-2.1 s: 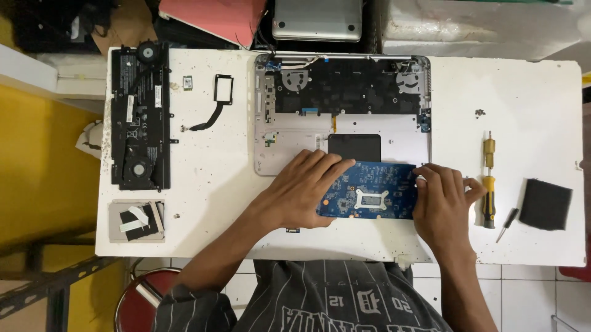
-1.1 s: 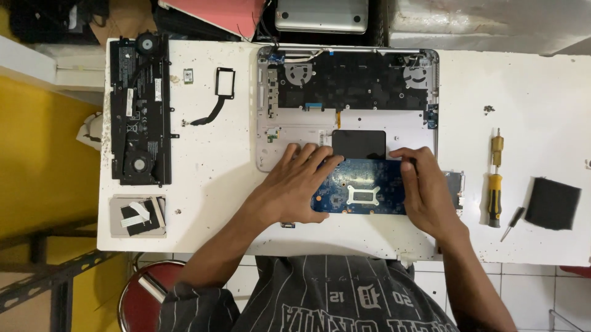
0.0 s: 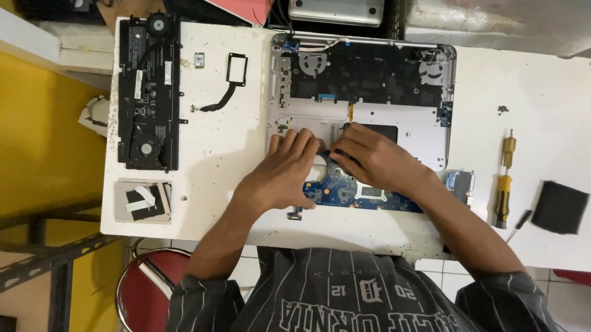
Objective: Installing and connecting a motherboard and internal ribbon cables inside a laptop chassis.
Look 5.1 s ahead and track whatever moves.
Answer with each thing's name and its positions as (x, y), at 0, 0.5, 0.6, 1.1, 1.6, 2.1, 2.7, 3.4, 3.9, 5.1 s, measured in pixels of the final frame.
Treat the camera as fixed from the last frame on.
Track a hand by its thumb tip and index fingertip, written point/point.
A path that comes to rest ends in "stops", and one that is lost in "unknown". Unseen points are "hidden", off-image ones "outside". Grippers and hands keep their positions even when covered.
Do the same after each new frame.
left hand: (307, 207)/(318, 150) (307, 204)/(307, 172) (308, 204)/(307, 181) (304, 202)/(309, 183) stops
right hand: (330, 157)/(330, 153) (323, 160)/(318, 156) (324, 157)/(322, 153) (297, 162)/(292, 160) (311, 157)/(307, 155) (313, 162)/(311, 159) (315, 160)/(310, 158) (315, 162)/(311, 158) (317, 168)/(308, 170) (335, 179)/(331, 175)

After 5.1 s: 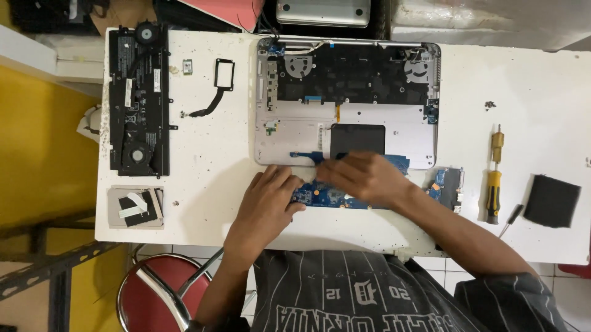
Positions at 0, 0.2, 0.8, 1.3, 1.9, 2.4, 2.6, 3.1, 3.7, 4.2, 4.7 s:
left hand: (302, 207)/(301, 186) (301, 207)/(298, 185) (304, 208)/(297, 190) (302, 209)/(296, 189) (300, 210)/(295, 187) (298, 218)/(297, 189) (295, 225)/(297, 183) (290, 231)/(288, 182) (288, 230)/(286, 183) (280, 236)/(286, 183) (277, 228)/(284, 187)
right hand: (323, 178)/(319, 175) (322, 186)/(318, 184) (311, 216)/(310, 214) (308, 194)/(307, 191) (306, 189)/(304, 188) (294, 215)/(291, 213) (300, 192)/(299, 189) (295, 199)/(298, 199) (284, 198)/(289, 202) (280, 232)/(282, 232) (276, 206)/(279, 204)

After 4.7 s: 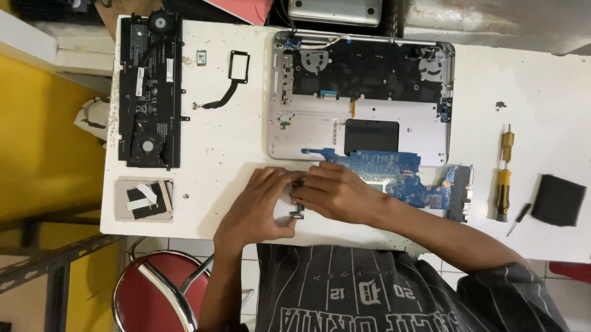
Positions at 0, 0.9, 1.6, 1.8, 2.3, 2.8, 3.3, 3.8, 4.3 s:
right hand: (295, 199)/(297, 197) (295, 225)/(292, 222) (290, 226)/(284, 224) (298, 218)/(292, 216) (297, 220)/(296, 218) (298, 203)/(296, 199) (287, 226)/(285, 220) (294, 208)/(289, 204) (302, 206)/(307, 205)

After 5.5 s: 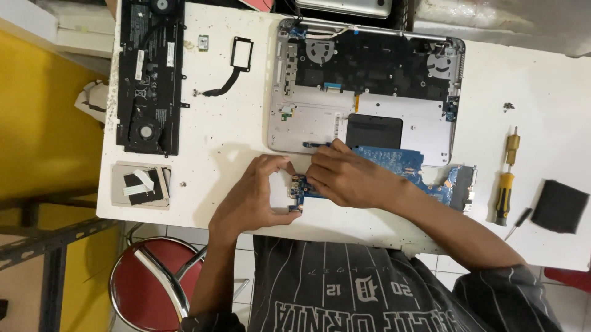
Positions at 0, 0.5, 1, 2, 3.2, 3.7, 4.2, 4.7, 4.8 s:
left hand: (297, 215)/(288, 162) (297, 214)/(289, 162) (295, 213)/(290, 161) (298, 212)/(293, 161) (298, 215)/(301, 176) (300, 212)/(298, 180) (299, 213)/(298, 178) (299, 219)/(301, 180) (299, 218)/(303, 177)
right hand: (309, 181)/(312, 179) (297, 189)/(305, 184) (287, 203)/(298, 199) (293, 206)/(303, 195) (297, 208)/(305, 196) (294, 208)/(305, 199) (293, 210)/(299, 201) (293, 210)/(299, 203) (301, 208)/(305, 200)

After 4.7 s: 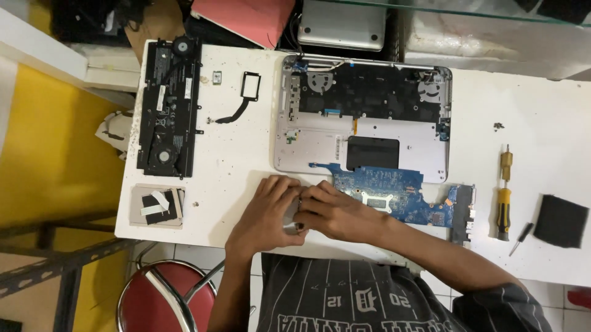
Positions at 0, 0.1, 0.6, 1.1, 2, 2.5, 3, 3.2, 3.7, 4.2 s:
right hand: (297, 226)/(303, 220) (304, 224)/(308, 217) (312, 219)/(318, 217) (302, 224)/(304, 221) (300, 223)/(307, 219) (296, 224)/(302, 221) (300, 224)/(305, 220) (307, 224)/(316, 221) (299, 225)/(303, 221) (303, 223)/(306, 221)

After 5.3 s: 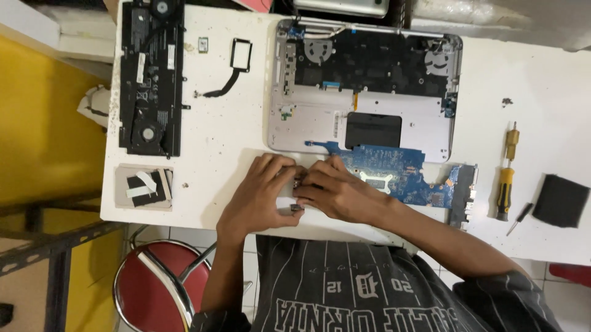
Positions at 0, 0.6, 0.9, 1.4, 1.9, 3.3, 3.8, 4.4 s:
left hand: (299, 214)/(300, 177) (302, 212)/(304, 172) (305, 212)/(308, 173) (303, 213)/(308, 174) (299, 213)/(302, 178) (308, 192)/(303, 172) stops
right hand: (297, 200)/(300, 196) (316, 176)/(317, 171) (315, 186)/(318, 185) (320, 177)/(326, 176) (308, 196)/(313, 191) (311, 181)/(321, 182) (306, 186)/(314, 184) (313, 175)/(323, 173)

